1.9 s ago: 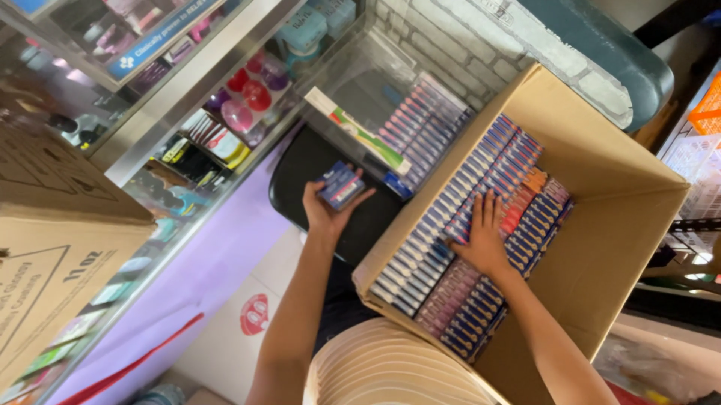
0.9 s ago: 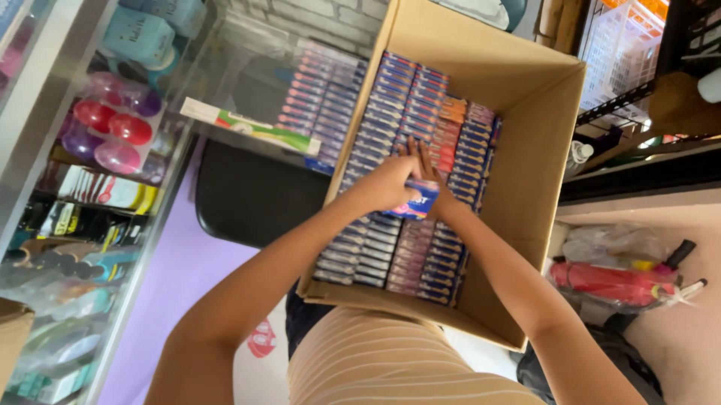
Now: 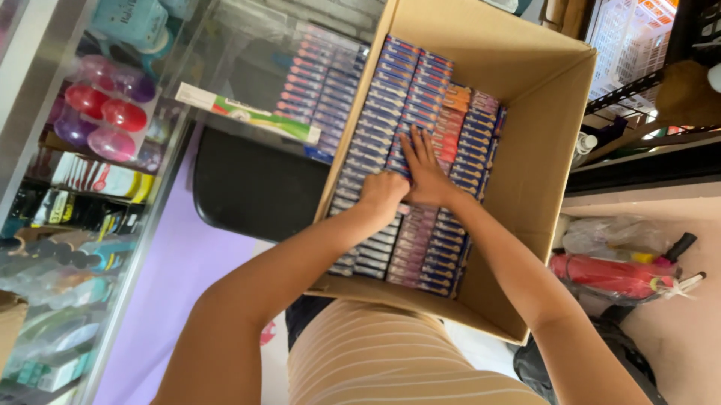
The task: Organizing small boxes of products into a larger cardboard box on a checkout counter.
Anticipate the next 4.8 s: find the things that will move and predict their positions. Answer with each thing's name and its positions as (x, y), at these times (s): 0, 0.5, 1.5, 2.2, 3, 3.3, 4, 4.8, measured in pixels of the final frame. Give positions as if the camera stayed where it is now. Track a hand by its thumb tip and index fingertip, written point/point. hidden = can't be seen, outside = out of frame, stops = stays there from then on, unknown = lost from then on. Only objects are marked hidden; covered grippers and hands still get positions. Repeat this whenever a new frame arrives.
small blue and pink Trust box: hidden hidden hidden hidden hidden hidden (271, 169) (413, 206)
left hand: (401, 203)/(395, 193) (401, 184)/(396, 177) (396, 188)/(394, 176) (397, 180)/(396, 170) (251, 147)/(252, 146) (273, 146)/(265, 132) (275, 166)/(270, 166) (416, 196)/(408, 176)
right hand: (397, 195)/(403, 135) (414, 207)/(395, 140) (391, 202)/(397, 140) (383, 186)/(418, 144) (380, 203)/(397, 152) stops

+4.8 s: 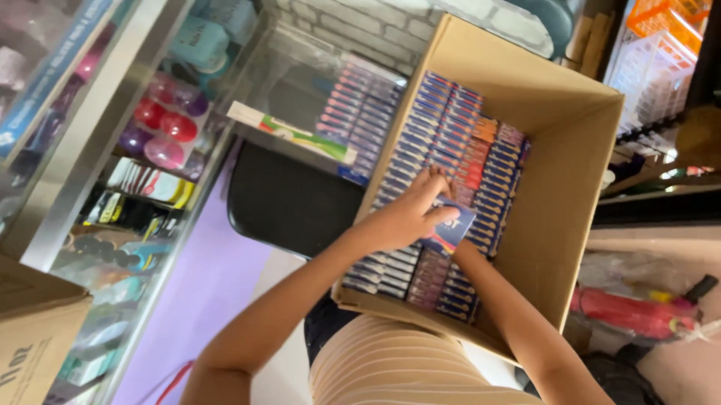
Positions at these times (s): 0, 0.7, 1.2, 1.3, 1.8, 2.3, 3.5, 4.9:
small blue and pink Trust box: (449, 225) (427, 226) (430, 229) (431, 228) (430, 226) (430, 222) (419, 226) (430, 225)
left hand: (454, 216)/(445, 196) (416, 215)/(420, 212) (432, 222)/(424, 223) (436, 220)/(434, 225) (424, 211)/(419, 213) (426, 213)/(418, 215) (423, 213)/(425, 217) (418, 219)/(414, 218)
right hand: (407, 218)/(426, 172) (432, 234)/(427, 176) (452, 241)/(463, 180) (440, 250)/(463, 203) (436, 223)/(429, 215) (467, 180)/(443, 173) (482, 99)/(450, 113) (423, 240)/(435, 191)

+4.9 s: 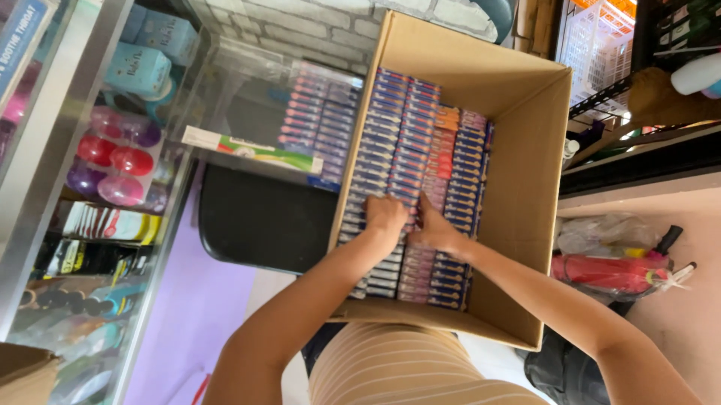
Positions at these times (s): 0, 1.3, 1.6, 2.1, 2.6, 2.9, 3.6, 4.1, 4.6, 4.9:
small blue and pink Trust box: hidden hidden hidden (252, 215) (391, 224) (412, 247) (404, 238) hidden hidden hidden
left hand: (397, 219)/(393, 218) (270, 167)/(258, 159) (289, 171)/(277, 151) (241, 215)/(233, 203) (401, 228)/(391, 204) (408, 243)/(405, 228) (394, 234)/(390, 230) (388, 224)/(387, 219) (281, 169)/(279, 169) (260, 174)/(262, 173)
right hand: (405, 240)/(410, 189) (391, 235)/(396, 188) (391, 235)/(396, 188) (391, 235)/(397, 188) (395, 241)/(390, 192) (401, 233)/(395, 189) (410, 235)/(395, 194) (389, 243)/(389, 190) stops

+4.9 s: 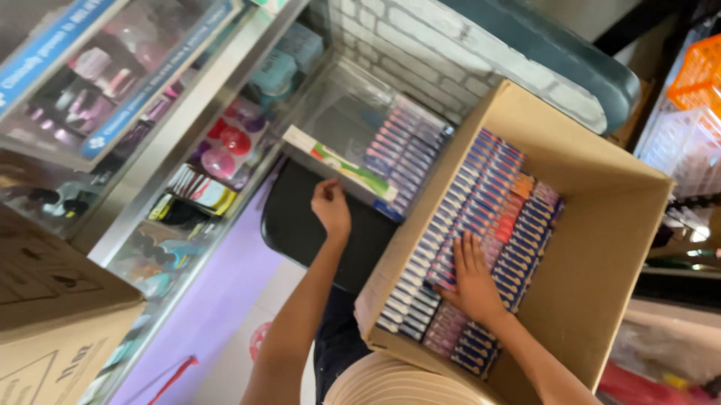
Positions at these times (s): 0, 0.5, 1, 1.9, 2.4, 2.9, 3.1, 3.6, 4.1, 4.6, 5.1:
small blue and pink Trust box: hidden hidden (331, 190) (476, 261) (476, 302) (464, 304) (451, 292) (451, 284) hidden hidden hidden
left hand: (337, 184)/(338, 182) (361, 188)/(368, 159) (337, 193)/(326, 191) (485, 286)/(493, 252) (466, 304)/(462, 281) (451, 291)/(458, 288) (451, 292)/(440, 279) (437, 271)/(436, 266) (444, 278)/(441, 277) (436, 211)/(432, 206) (350, 190)/(348, 174)
right hand: (436, 288)/(460, 239) (436, 288)/(458, 240) (436, 287)/(459, 239) (444, 279)/(455, 239) (450, 266)/(456, 233) (455, 271)/(457, 231) (457, 286)/(455, 232) (454, 302)/(449, 235) (446, 298)/(449, 235) (437, 291)/(447, 234) (436, 294)/(446, 235)

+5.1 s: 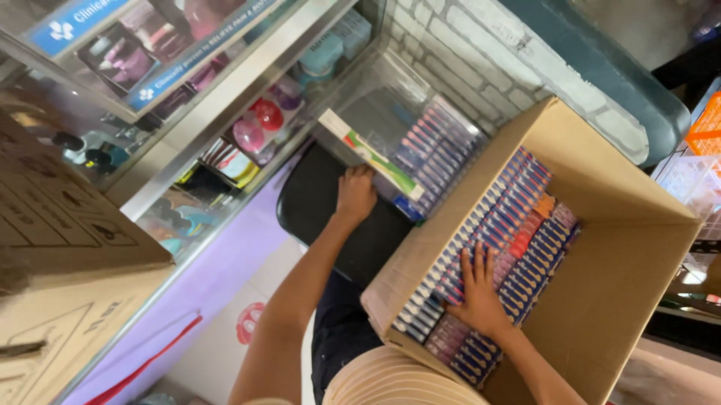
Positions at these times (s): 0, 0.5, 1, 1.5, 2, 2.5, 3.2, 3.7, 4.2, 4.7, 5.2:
small blue and pink Trust box: hidden hidden (357, 175) (356, 207) (479, 308) (443, 313) (456, 328) hidden hidden hidden hidden
left hand: (371, 187)/(372, 171) (401, 177)/(408, 150) (367, 172)/(359, 166) (341, 217)/(355, 177) (487, 298)/(481, 281) (439, 305)/(432, 289) (461, 311)/(462, 308) (443, 315)/(440, 316) (435, 325)/(438, 320) (444, 325)/(443, 323) (461, 301)/(458, 299)
right hand: (445, 304)/(465, 247) (442, 308)/(461, 250) (443, 304)/(462, 247) (440, 301)/(463, 248) (451, 277)/(464, 241) (461, 297)/(463, 244) (468, 291)/(470, 245) (466, 300)/(471, 242) (461, 303)/(469, 241) (461, 301)/(473, 240) (470, 289)/(471, 240)

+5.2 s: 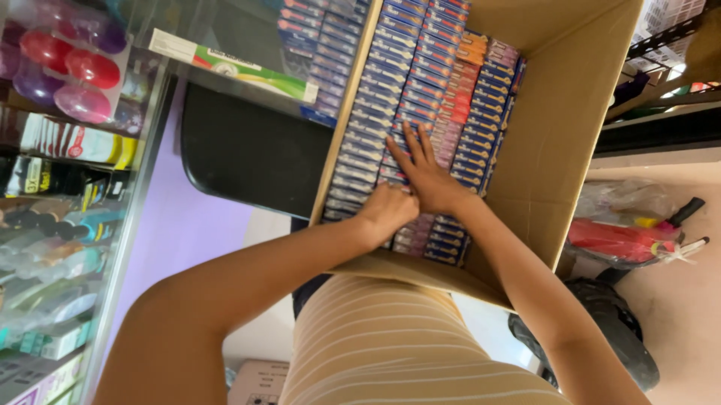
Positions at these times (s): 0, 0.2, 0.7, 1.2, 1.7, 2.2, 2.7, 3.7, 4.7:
small blue and pink Trust box: hidden hidden hidden hidden hidden hidden hidden (400, 207) (406, 222)
left hand: (405, 207)/(403, 207) (405, 208)/(402, 209) (401, 203)/(398, 204) (407, 164)/(409, 144) (258, 116)/(252, 108) (291, 84)/(296, 39) (279, 109)/(270, 93) (426, 227)/(419, 197) (403, 220)/(393, 211)
right hand: (409, 192)/(389, 139) (423, 205)/(389, 143) (406, 214)/(384, 146) (396, 217)/(379, 170) (393, 221)/(383, 158) (393, 225)/(381, 160) (392, 223)/(380, 161) (397, 199)/(397, 155) (408, 206)/(383, 158)

